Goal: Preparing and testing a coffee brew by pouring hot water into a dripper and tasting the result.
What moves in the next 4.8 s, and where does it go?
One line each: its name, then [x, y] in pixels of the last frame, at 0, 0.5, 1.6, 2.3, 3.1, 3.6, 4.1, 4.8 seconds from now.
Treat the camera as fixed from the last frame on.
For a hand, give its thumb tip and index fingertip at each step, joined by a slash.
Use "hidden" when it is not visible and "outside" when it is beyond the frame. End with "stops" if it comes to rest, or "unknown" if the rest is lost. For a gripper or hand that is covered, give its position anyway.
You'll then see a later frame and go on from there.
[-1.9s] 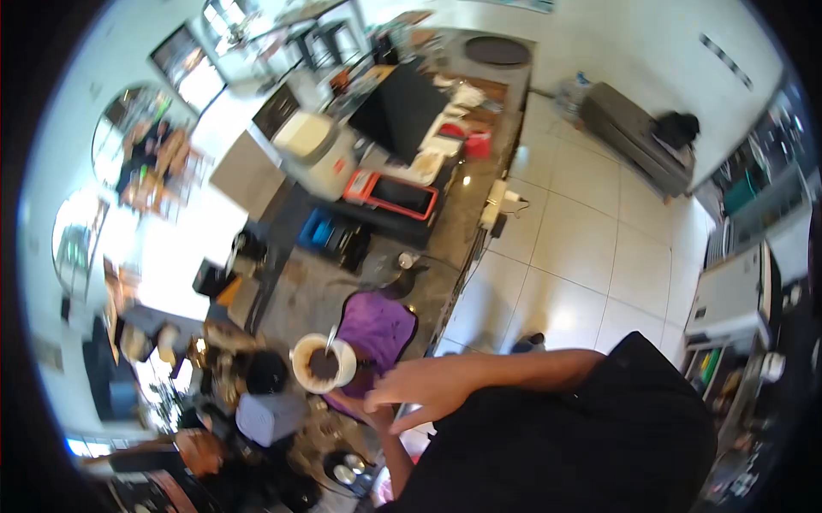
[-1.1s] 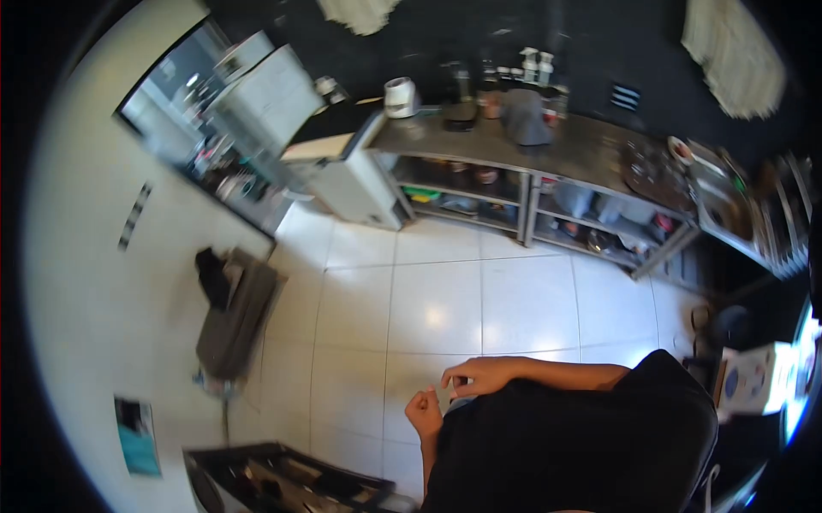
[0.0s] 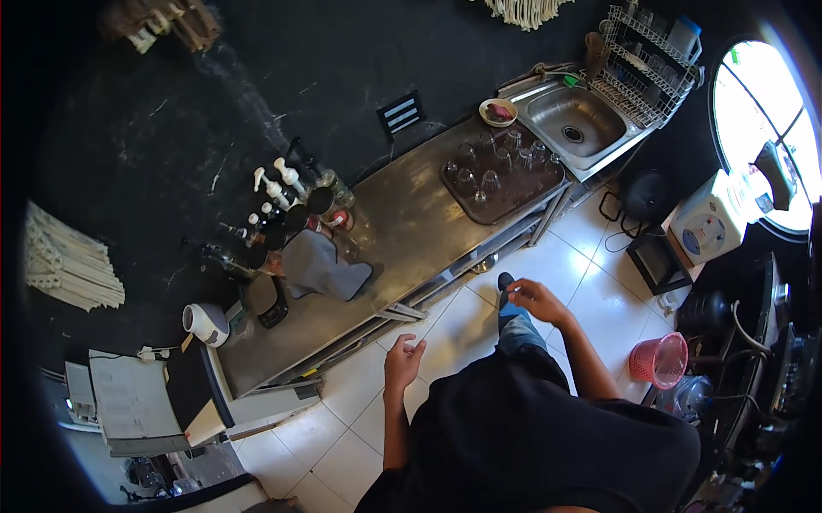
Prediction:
clear drinking glass: [489, 181] [500, 157] [484, 135] [479, 142] [490, 147] [493, 117] [510, 145] [512, 247]
clear drinking glass: [485, 142] [485, 142] hidden hidden hidden [494, 118] [507, 150] [519, 248]
clear drinking glass: [465, 154] [465, 154] hidden hidden hidden [463, 164] [438, 178] [455, 248]
clear drinking glass: [465, 180] [465, 180] [466, 152] [466, 163] [468, 165] [466, 157] [450, 162] [474, 242]
left hand: [425, 344]/[414, 340] [466, 211]/[450, 203] [473, 156]/[453, 150] [478, 170]/[457, 163] [481, 174]/[458, 167] [480, 159]/[459, 158] [438, 168]/[447, 166] [460, 242]/[481, 251]
right hand: [510, 296]/[508, 292] [499, 182]/[493, 160] [489, 154]/[476, 143] [495, 167]/[481, 160] [491, 165]/[488, 164] [494, 141]/[496, 126] [513, 144]/[500, 151] [529, 243]/[517, 242]

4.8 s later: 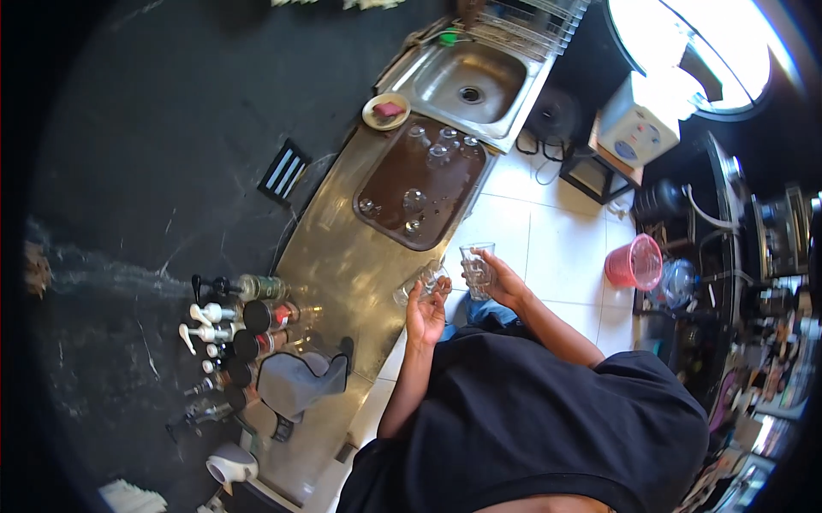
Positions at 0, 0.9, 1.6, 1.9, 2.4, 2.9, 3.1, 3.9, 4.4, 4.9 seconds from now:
clear drinking glass: [478, 278] [646, 418] [705, 429] [729, 435] [747, 417] [739, 403] [735, 404] [733, 408] hidden hidden
clear drinking glass: [478, 260] [662, 415] [709, 434] [729, 441] [746, 420] [739, 404] [736, 405] [734, 406] [742, 398] [734, 392]
clear drinking glass: [412, 290] [626, 333] [702, 360] [714, 361] [721, 367] stops
clear drinking glass: [430, 277] [619, 331] [703, 352] [717, 352] [724, 361] stops
left hand: [415, 283]/[439, 278] [629, 326]/[625, 328] [707, 348]/[704, 358] [721, 349]/[716, 360] [729, 354]/[723, 363] [730, 363]/[725, 368] stops
right hand: [485, 251]/[470, 250] [654, 417]/[658, 403] [709, 429]/[707, 434] [733, 434]/[731, 442] [748, 413]/[749, 420] [738, 398]/[738, 408] [733, 400]/[734, 410] [731, 404]/[733, 413] [740, 394]/[742, 401] [729, 393]/[736, 394]

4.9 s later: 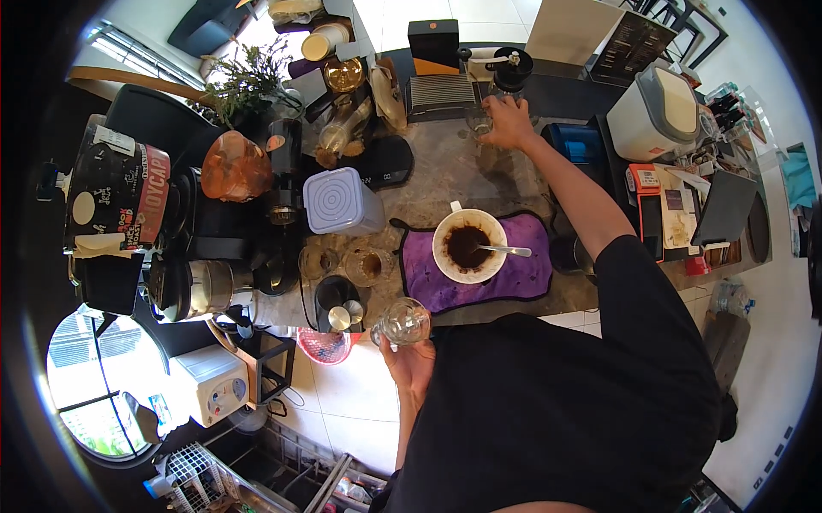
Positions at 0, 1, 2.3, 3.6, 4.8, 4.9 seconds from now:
clear drinking glass: [407, 321] [399, 322] [440, 135] [447, 121] stops
clear drinking glass: [389, 327] [374, 318] [349, 352] [364, 341] [383, 325] [384, 324]
left hand: [379, 336]/[394, 309] [355, 333]/[380, 299] [350, 363]/[366, 334] [355, 350]/[381, 329] [354, 338]/[387, 300] [354, 338]/[385, 298]
right hand: [482, 139]/[486, 103] [415, 346]/[367, 296] [445, 152]/[430, 119] [463, 143]/[453, 104] [414, 352]/[369, 316] [413, 352]/[369, 317]

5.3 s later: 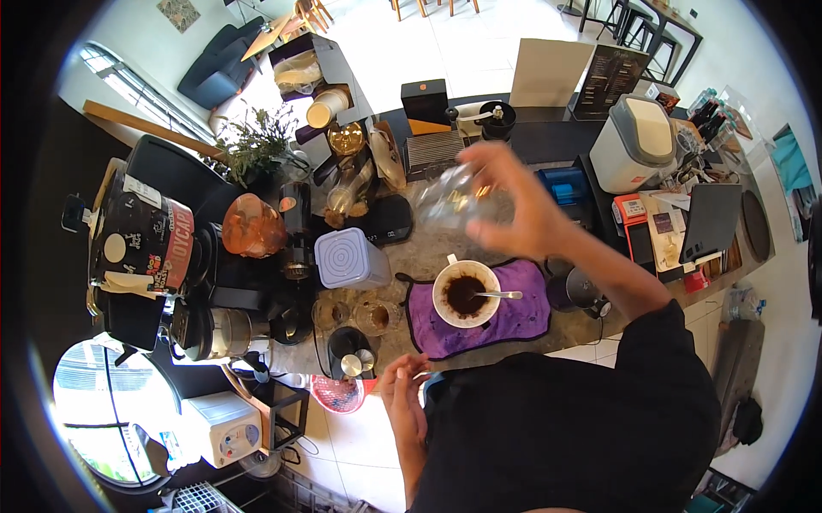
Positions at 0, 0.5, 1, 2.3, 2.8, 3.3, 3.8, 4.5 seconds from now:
clear drinking glass: [448, 198] [516, 187] [513, 187] hidden hidden hidden hidden hidden
left hand: [397, 371]/[408, 356] [418, 361]/[421, 357] [426, 359]/[427, 355] [389, 494]/[423, 496] outside outside outside outside
right hand: [475, 233]/[464, 167] [513, 207]/[512, 173] [510, 207]/[515, 171] [406, 482]/[395, 470] outside outside outside outside

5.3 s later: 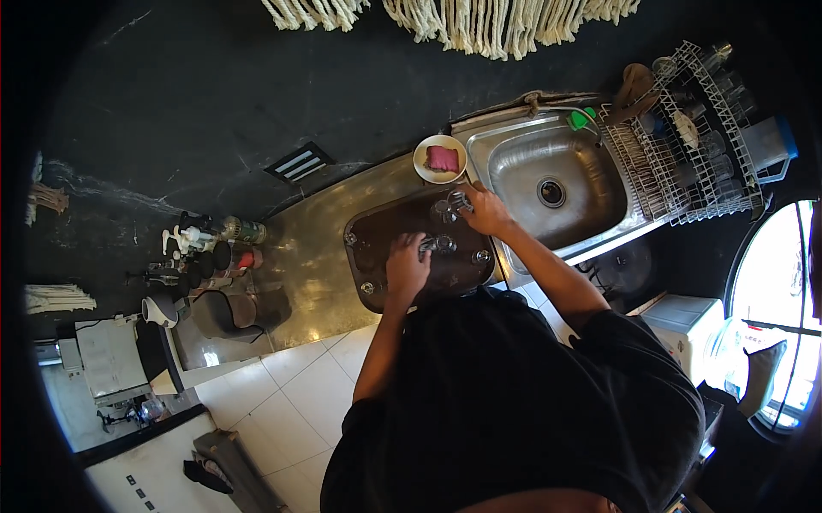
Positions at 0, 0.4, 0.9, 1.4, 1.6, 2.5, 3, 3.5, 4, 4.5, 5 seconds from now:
ribbed clear glass: [428, 245] [440, 240] [445, 238] [449, 251] [448, 255] [420, 263] [399, 268] [452, 357] [484, 475] outside outside
ribbed clear glass: [459, 201] [443, 207] [441, 211] [446, 206] [450, 209] [447, 209] [494, 230] [512, 400] [484, 511] outside outside
left hand: [428, 252]/[423, 235] [452, 253]/[451, 237] [458, 251]/[456, 239] [468, 253]/[461, 247] [467, 263]/[461, 258] [439, 264]/[432, 245] [401, 253]/[403, 233] [458, 337]/[477, 337] [505, 472]/[507, 471] outside outside
right hand: [462, 212]/[461, 188] [450, 217]/[437, 196] [453, 219]/[434, 200] [441, 228]/[433, 220] [441, 226]/[440, 219] [446, 220]/[455, 210] [512, 207]/[495, 194] [529, 402]/[534, 381] [488, 511]/[503, 502] outside outside

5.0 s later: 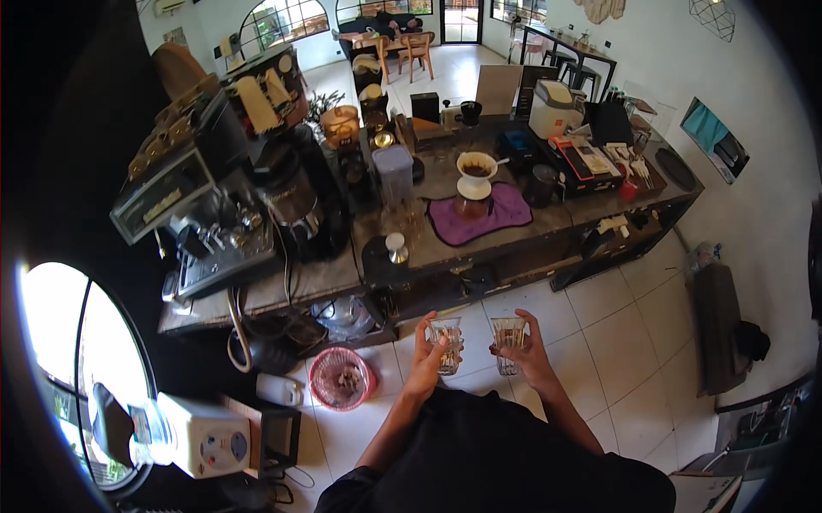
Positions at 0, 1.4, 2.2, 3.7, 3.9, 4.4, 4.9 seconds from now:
ribbed clear glass: [444, 345] [429, 144] [433, 165] [446, 160] [443, 162] [437, 160] [437, 148]
ribbed clear glass: [509, 344] [478, 129] [462, 138] [484, 125] stops
left hand: [445, 335]/[434, 312] [445, 139]/[411, 135] [453, 168]/[425, 158] [456, 165]/[432, 156] [452, 167]/[435, 156] [447, 165]/[429, 155] [449, 151]/[431, 142]
right hand: [501, 350]/[518, 311] [470, 140]/[482, 118] [458, 150]/[467, 130] [474, 137]/[487, 118] stops

